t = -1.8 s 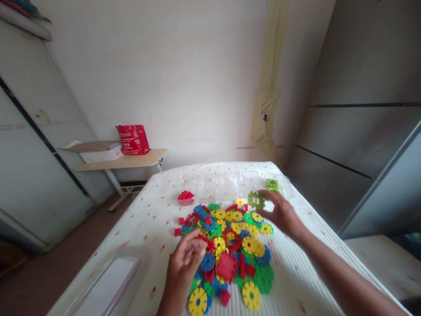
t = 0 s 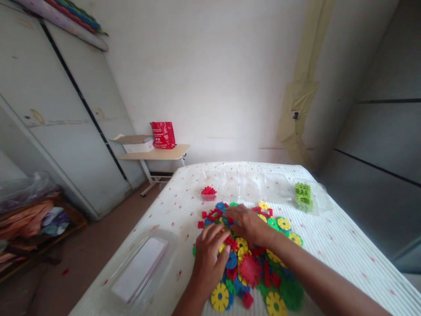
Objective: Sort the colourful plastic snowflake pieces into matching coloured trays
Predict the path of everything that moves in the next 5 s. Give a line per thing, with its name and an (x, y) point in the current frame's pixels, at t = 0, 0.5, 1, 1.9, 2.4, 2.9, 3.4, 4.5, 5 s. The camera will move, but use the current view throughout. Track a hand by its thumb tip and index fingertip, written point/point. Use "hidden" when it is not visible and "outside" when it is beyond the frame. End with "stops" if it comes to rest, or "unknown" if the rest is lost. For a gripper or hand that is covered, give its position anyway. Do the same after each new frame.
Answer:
light green square frame piece: hidden hidden hidden (221, 232) (217, 228) (219, 231) (220, 233) (214, 228) (209, 227)
light green square window piece: hidden hidden hidden hidden (238, 241) (237, 243) (225, 235) (214, 229) (209, 227)
left hand: (226, 246)/(230, 233) (219, 242)/(221, 240) (210, 241)/(217, 237) (215, 240)/(219, 229) (211, 235)/(211, 229) (213, 236)/(212, 231) (217, 237)/(218, 232) (212, 234)/(210, 225) (207, 230)/(205, 224)
right hand: (233, 226)/(225, 221) (249, 236)/(242, 240) (243, 235)/(237, 239) (234, 225)/(240, 234) (244, 238)/(238, 240) (248, 240)/(244, 240) (233, 233)/(230, 234) (234, 229)/(231, 229) (229, 256)/(227, 242)

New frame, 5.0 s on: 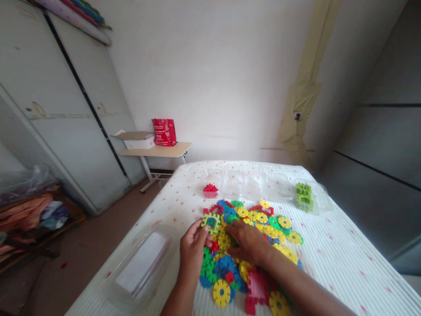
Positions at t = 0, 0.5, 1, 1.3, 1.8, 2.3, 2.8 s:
light green square frame piece: (210, 223) (211, 223) (212, 222) (212, 223) (219, 227) (224, 229) (224, 230)
light green square window piece: (211, 223) (211, 223) (212, 223) (212, 223) (219, 227) (224, 229) (224, 230)
light green solid square piece: hidden (231, 238) (231, 240) (227, 237) (226, 230) stops
left hand: (209, 225)/(207, 220) (210, 225)/(206, 219) (210, 226)/(206, 219) (211, 226)/(207, 219) (218, 231)/(214, 222) (218, 232)/(218, 225) (223, 236)/(221, 226)
right hand: (230, 251)/(228, 238) (234, 245)/(231, 239) (242, 237)/(237, 238) (242, 235)/(235, 235) (235, 224)/(236, 225) (236, 225)/(236, 225) (235, 228)/(233, 226)

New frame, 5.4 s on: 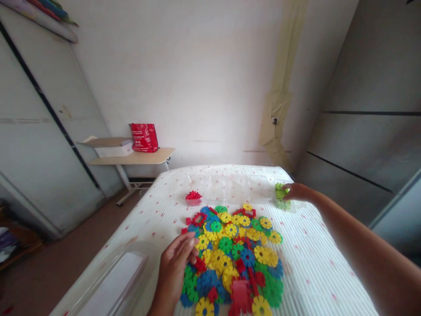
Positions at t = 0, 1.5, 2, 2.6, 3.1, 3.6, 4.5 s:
left hand: (192, 240)/(193, 234) (187, 245)/(193, 240) (183, 245)/(192, 239) (182, 243)/(190, 238) (183, 243)/(191, 238) stops

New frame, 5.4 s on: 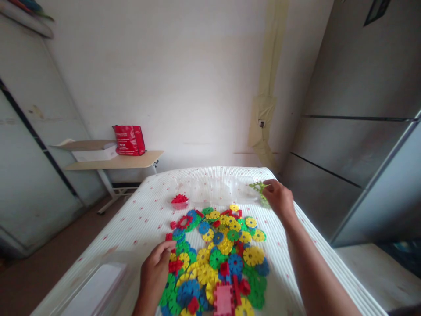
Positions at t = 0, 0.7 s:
light green toothed piece: (258, 186) (274, 200)
right hand: (265, 190)/(262, 185) (281, 191)/(280, 191)

